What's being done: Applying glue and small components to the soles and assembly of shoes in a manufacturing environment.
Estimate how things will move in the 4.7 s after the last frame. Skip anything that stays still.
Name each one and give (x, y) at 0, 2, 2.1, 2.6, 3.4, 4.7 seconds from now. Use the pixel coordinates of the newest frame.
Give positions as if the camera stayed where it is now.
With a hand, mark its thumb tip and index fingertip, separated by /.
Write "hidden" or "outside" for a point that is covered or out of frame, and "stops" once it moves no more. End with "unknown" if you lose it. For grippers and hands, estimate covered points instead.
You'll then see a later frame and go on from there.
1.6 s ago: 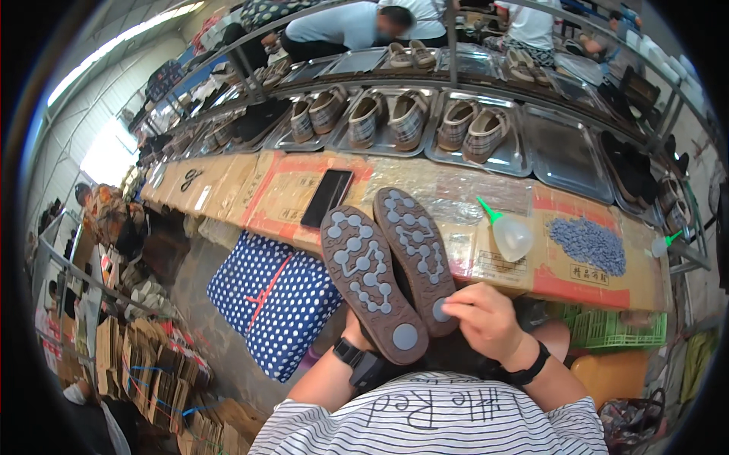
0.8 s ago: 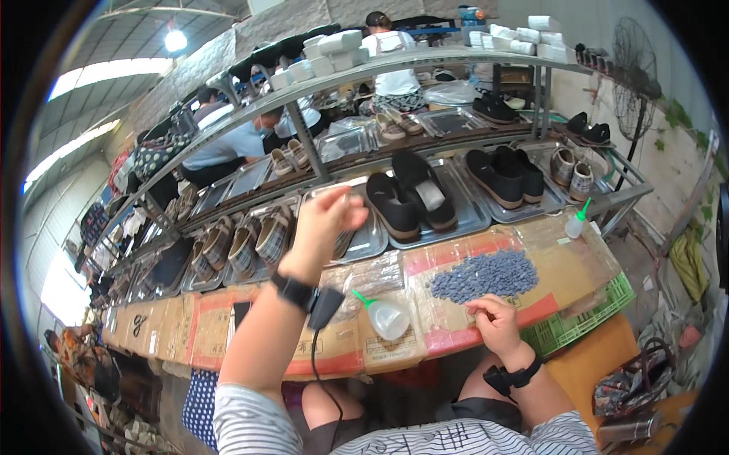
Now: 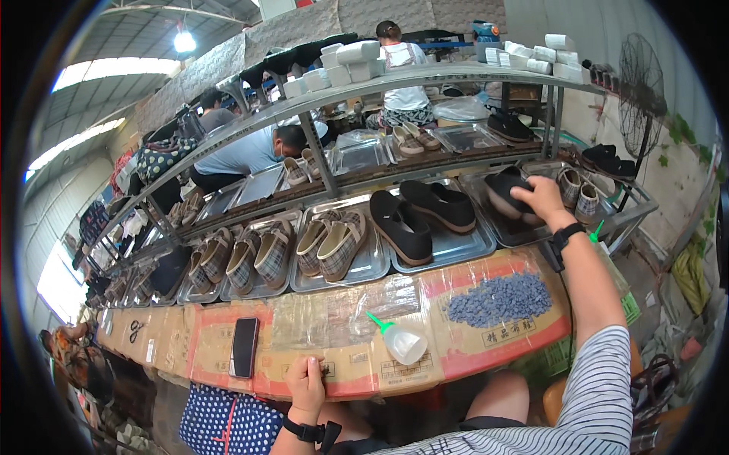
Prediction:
pair of black slip-on shoes: (511, 193) (317, 401) (322, 403) (329, 400) (335, 397) (347, 393)
glue bottle with green nozzle: (402, 342) (429, 324) (441, 332) (433, 382) (438, 382) (421, 394)
left hand: (311, 357)/(322, 361) (329, 387)/(341, 368) (330, 385)/(341, 366) (335, 383)/(343, 365) (342, 391)/(346, 377) (357, 395)/(359, 382)
right hand: (518, 194)/(527, 190) (430, 343)/(437, 308) (440, 350)/(451, 309) (434, 400)/(440, 356) (439, 396)/(443, 355) (431, 402)/(421, 362)

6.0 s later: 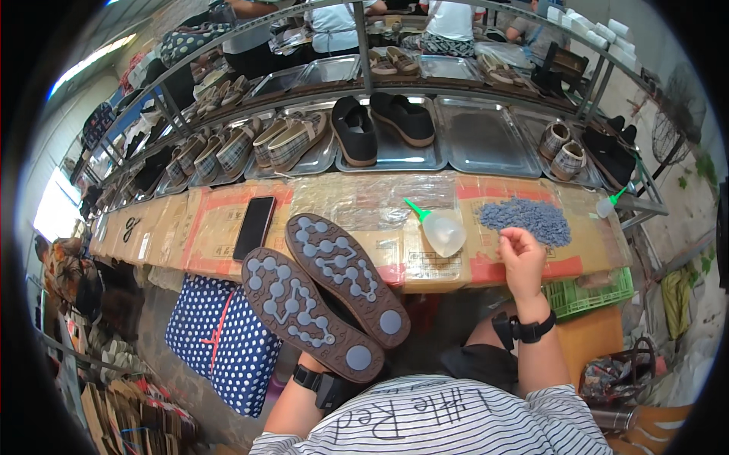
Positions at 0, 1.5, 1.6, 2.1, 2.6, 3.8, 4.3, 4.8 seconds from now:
pair of black slip-on shoes: (327, 296) (330, 294) (328, 296) (331, 296) (337, 292) (348, 289) (338, 275) (426, 127)
left hand: (332, 299)/(334, 287) (337, 302)/(337, 290) (338, 302)/(338, 290) (343, 304)/(342, 293) (342, 313)/(340, 301) (347, 313)/(349, 303) (340, 288)/(352, 268) (406, 117)/(405, 104)
right hand: (500, 237)/(498, 235) (493, 241)/(493, 237) (498, 234)/(499, 231) (490, 228)/(490, 227) (359, 330)/(357, 325) (380, 339)/(366, 332) (506, 249)/(505, 244) (516, 250)/(515, 246)

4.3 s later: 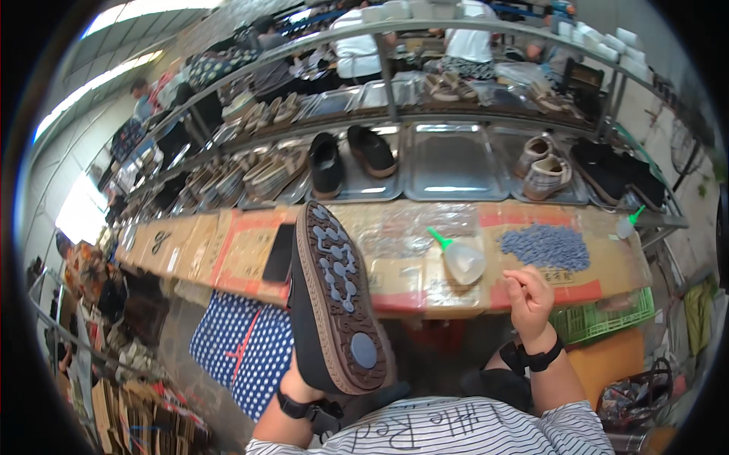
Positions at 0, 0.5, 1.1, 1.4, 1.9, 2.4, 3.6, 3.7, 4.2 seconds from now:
pair of black slip-on shoes: (336, 301) (431, 155) stops
left hand: (333, 314)/(349, 296) (408, 146)/(407, 132) (360, 250)/(369, 251) (386, 248)/(390, 247) (392, 250)/(395, 250) (389, 245)/(392, 245) (377, 236)/(382, 241) stops
right hand: (508, 280)/(507, 275) (525, 280)/(524, 275) (530, 268)/(537, 282) (550, 258)/(558, 272) (558, 246)/(563, 262) (554, 244)/(559, 260) (538, 253)/(547, 266) (539, 247)/(547, 261) (544, 243)/(552, 256)

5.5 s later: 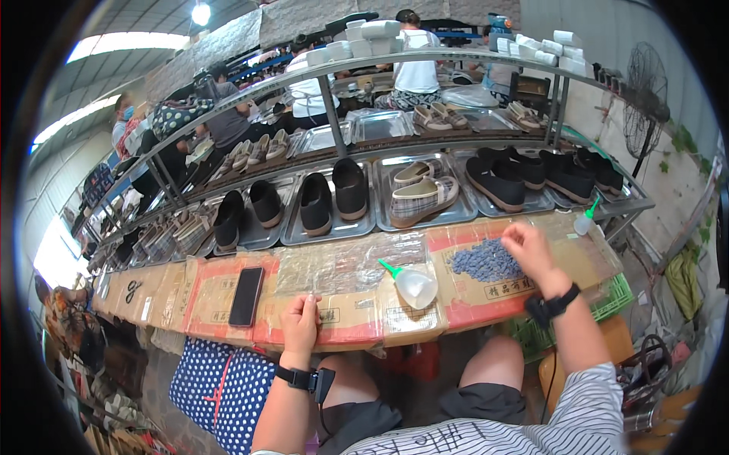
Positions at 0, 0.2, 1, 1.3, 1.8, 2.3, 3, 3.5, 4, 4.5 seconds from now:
pair of black slip-on shoes: (503, 177) (503, 177) (493, 160) (488, 140) (313, 268) (341, 333) (312, 357) stops
glue bottle with green nozzle: (413, 287) (413, 287) (413, 287) (413, 287) (413, 287) (413, 287) (427, 290) (423, 349) (422, 353) (416, 355)
left hand: (311, 297)/(320, 301) (314, 299)/(322, 303) (316, 299)/(322, 305) (317, 297)/(323, 304) (280, 311)/(292, 310) (348, 337)/(331, 352) (310, 338)/(325, 326) (314, 340)/(327, 327) (315, 345)/(328, 332) (318, 347)/(330, 334)
right hand: (504, 240)/(506, 237) (518, 200)/(519, 183) (510, 143)/(518, 150) (543, 124)/(533, 132) (381, 265)/(390, 244) (351, 410)/(349, 403) (421, 311)/(439, 270) (416, 370)/(431, 321) (414, 372)/(429, 332) (413, 375)/(424, 326)

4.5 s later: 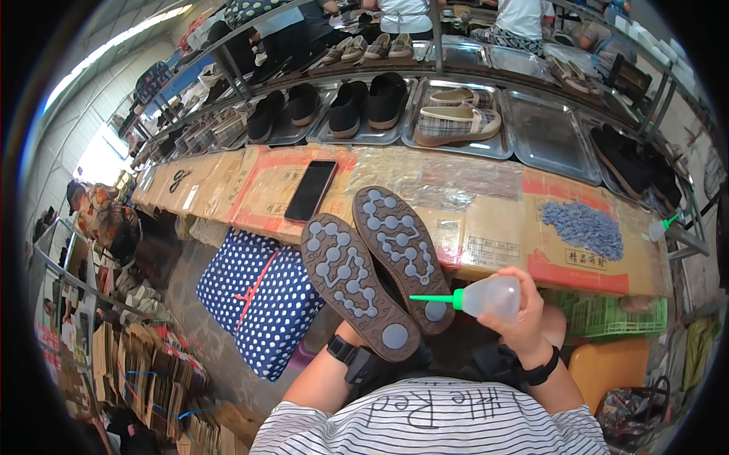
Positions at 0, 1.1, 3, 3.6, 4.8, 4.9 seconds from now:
glue bottle with green nozzle: (489, 298) (512, 231) stops
right hand: (480, 319)/(504, 269) (400, 330)/(381, 317) (544, 235)/(547, 233) (552, 229)/(554, 226) (452, 299)/(439, 289) (455, 299)/(439, 287)

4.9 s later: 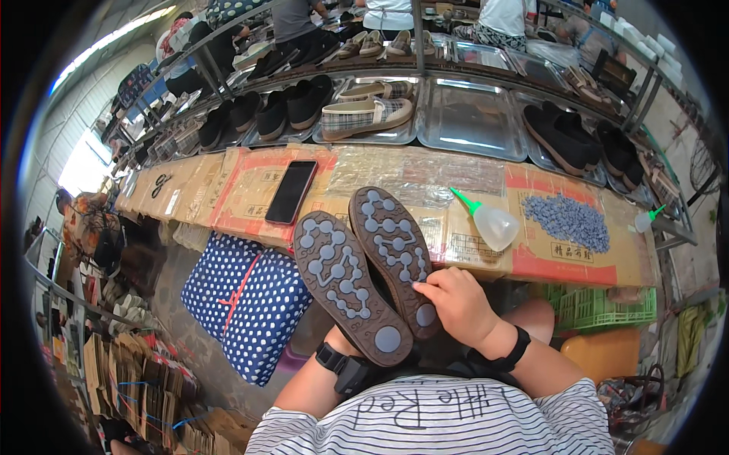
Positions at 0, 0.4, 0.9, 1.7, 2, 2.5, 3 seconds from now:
pair of black slip-on shoes: (366, 275) (366, 274) (365, 275) (426, 158) (447, 122) stops
pair of black slip-on shoes: (562, 136) (562, 136) (562, 136) (562, 136) (562, 136) (551, 115) (536, 112)
left hand: (371, 267)/(385, 258) (374, 265)/(387, 257) (377, 263)/(391, 256) (407, 159)/(404, 155) (422, 167)/(427, 163) (394, 220)/(395, 217) (370, 232)/(380, 230)
right hand: (438, 296)/(421, 286) (441, 297)/(425, 285) (430, 307)/(419, 289) (572, 248)/(566, 234) (562, 174)/(566, 153) (557, 115)/(562, 117) (586, 113)/(574, 107)

